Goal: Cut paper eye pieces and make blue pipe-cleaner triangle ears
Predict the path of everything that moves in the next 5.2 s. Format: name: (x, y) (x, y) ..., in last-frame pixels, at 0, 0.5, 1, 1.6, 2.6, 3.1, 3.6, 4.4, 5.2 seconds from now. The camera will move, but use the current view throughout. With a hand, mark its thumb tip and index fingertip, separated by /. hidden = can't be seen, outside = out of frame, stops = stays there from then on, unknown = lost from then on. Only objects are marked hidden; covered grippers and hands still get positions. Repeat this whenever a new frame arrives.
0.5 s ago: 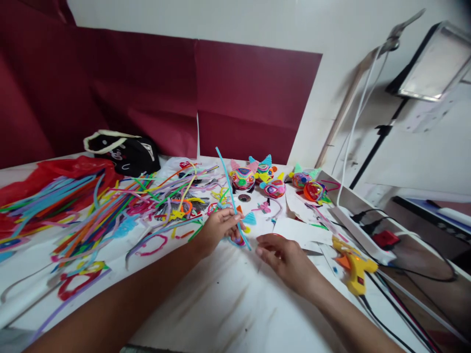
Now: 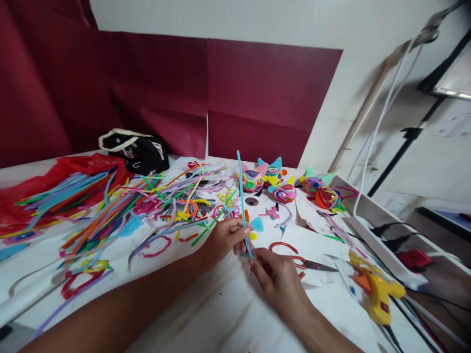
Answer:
long blue pipe cleaner: (243, 203) (237, 202) (230, 204) (226, 198) (219, 200) (228, 211) (228, 211) (213, 206) (379, 252)
blue pipe-cleaner triangle ear: (257, 225) (257, 225) (257, 225) (257, 225) (256, 222) (275, 230) (265, 249) (253, 262) (256, 244)
left hand: (251, 229)/(252, 230) (246, 223)/(247, 222) (238, 212)/(239, 216) (241, 217)/(241, 222) (231, 208)/(232, 213) (232, 208)/(230, 211) (241, 217)/(239, 217) (258, 251)/(255, 245) (256, 237)/(255, 228)
right hand: (254, 260)/(248, 263) (256, 266)/(246, 263) (258, 261)/(252, 260) (261, 252)/(255, 254) (262, 224)/(257, 221) (273, 234)/(272, 231) (268, 236)/(264, 237) (261, 249)/(253, 252) (276, 238)/(276, 238)

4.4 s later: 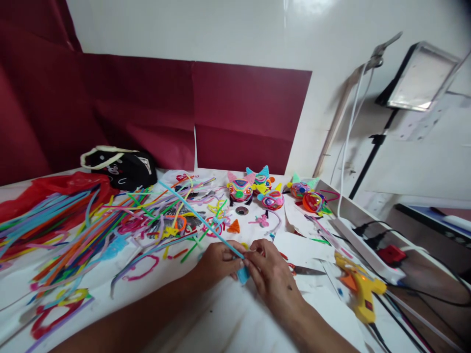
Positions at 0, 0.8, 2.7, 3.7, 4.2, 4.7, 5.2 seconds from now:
long blue pipe cleaner: (202, 220) (352, 253) (268, 264) (259, 259) (245, 256) (250, 258) (282, 267)
blue pipe-cleaner triangle ear: (243, 275) (245, 255) (228, 239) stops
pipe-cleaner animal head with pink ears: (240, 190) (240, 190) hidden hidden (220, 181) stops
left hand: (248, 262)/(245, 256) (244, 248)/(244, 239) (229, 234)/(229, 229) stops
right hand: (249, 260)/(242, 264) (263, 248)/(263, 248) unknown

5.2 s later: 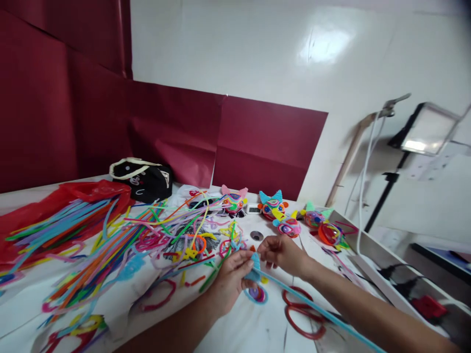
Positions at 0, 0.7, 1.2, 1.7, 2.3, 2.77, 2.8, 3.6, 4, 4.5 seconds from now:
long blue pipe cleaner: (320, 311) outside (315, 346) (317, 349) outside (330, 335) (338, 335) (352, 305) (318, 307) (304, 303)
blue pipe-cleaner triangle ear: (255, 268) (272, 288) (280, 293) (281, 292) (282, 296) (270, 281) (268, 280) (262, 275) stops
left hand: (255, 262)/(254, 255) (276, 283)/(272, 273) (283, 290)/(281, 281) (283, 290)/(281, 281) (282, 294)/(281, 283) (270, 275)/(267, 267) (268, 273)/(265, 266) (262, 269)/(259, 263) stops
right hand: (260, 256)/(260, 256) (277, 300)/(274, 304) (289, 314)/(286, 321) (289, 313)/(282, 312) (289, 307)/(283, 313) (287, 304)/(283, 298) (289, 302)/(284, 296) (285, 235)/(282, 212) (291, 231)/(296, 213) (271, 211)/(269, 203)

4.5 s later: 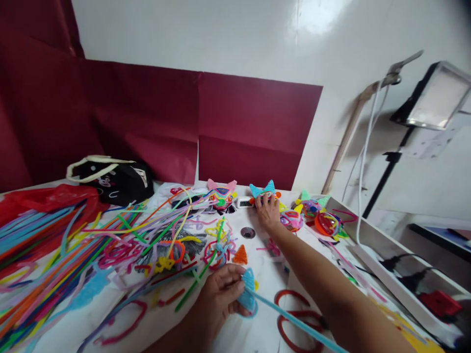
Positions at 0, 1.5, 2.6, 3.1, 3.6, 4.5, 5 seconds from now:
long blue pipe cleaner: (298, 323) (304, 327) (396, 347) outside (414, 305) (406, 339) (418, 320)
left hand: (248, 282)/(245, 275) (248, 284)/(245, 276) (246, 282)/(244, 270) (247, 286)/(244, 270) (253, 289)/(249, 275) (257, 293)/(252, 278) (258, 295)/(253, 276)
right hand: (262, 206)/(260, 196) (261, 205)/(267, 193) (298, 217)/(296, 212) (249, 309)/(251, 310) (256, 294)/(254, 301) (259, 295)/(258, 298) (262, 293)/(265, 296)

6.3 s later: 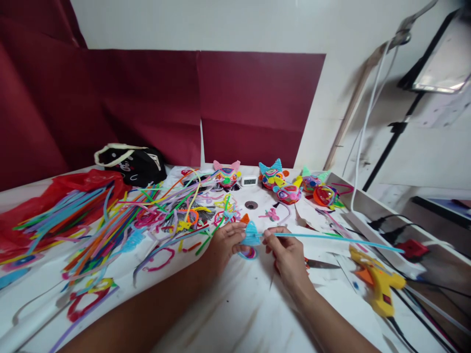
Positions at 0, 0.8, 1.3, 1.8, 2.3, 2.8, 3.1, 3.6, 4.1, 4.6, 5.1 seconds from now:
long blue pipe cleaner: (331, 237) (326, 230) (337, 232) (354, 214) (328, 227) (334, 238) (344, 241) (348, 247) (341, 248) (352, 249) (384, 234)
blue pipe-cleaner triangle ear: (251, 235) (246, 243) (246, 240) (248, 245) (247, 246) (247, 246) (248, 246) (251, 247) (254, 253) (248, 244) (239, 230)
left hand: (247, 233)/(246, 227) (250, 233)/(250, 237) (248, 230)/(246, 234) (250, 233)/(251, 236) (257, 245)/(254, 240) (257, 243)/(254, 241) (257, 243)/(255, 240) (256, 239)/(259, 242) (258, 242)/(265, 246) (251, 233)/(256, 234) (244, 220)/(243, 221)
right hand: (266, 232)/(267, 236) (255, 242)/(257, 247) (259, 238)/(261, 241) (259, 234)/(261, 238) (260, 237)/(261, 244) (258, 240)/(259, 246) (261, 238)/(262, 244) (267, 235)/(268, 238) (264, 237)/(266, 241) (273, 231)/(275, 234) (294, 232)/(293, 233)

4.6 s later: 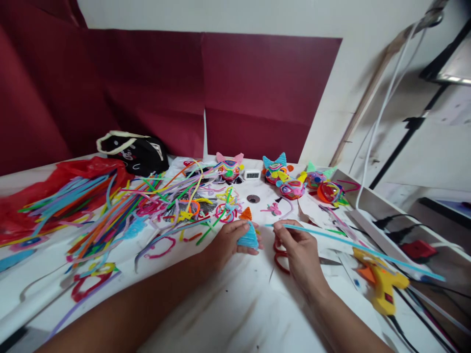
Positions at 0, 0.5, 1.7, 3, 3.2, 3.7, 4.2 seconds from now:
long blue pipe cleaner: (357, 246) (394, 232) (363, 272) (291, 284) (282, 284) (269, 284) (267, 290)
blue pipe-cleaner triangle ear: (249, 236) (240, 222) (279, 230) (275, 227) (272, 224) (273, 227) (278, 236)
left hand: (252, 226)/(256, 227) (245, 212)/(244, 214) (283, 228)/(288, 225) (280, 229)/(277, 235) (276, 229)/(276, 232) (283, 235)/(287, 229) (283, 240)/(290, 225)
right hand: (275, 225)/(276, 228) (297, 226)/(295, 227) (298, 232)/(294, 227) (281, 245)/(272, 224) (278, 246)/(270, 225) (278, 249)/(268, 225) (286, 230)/(284, 223)

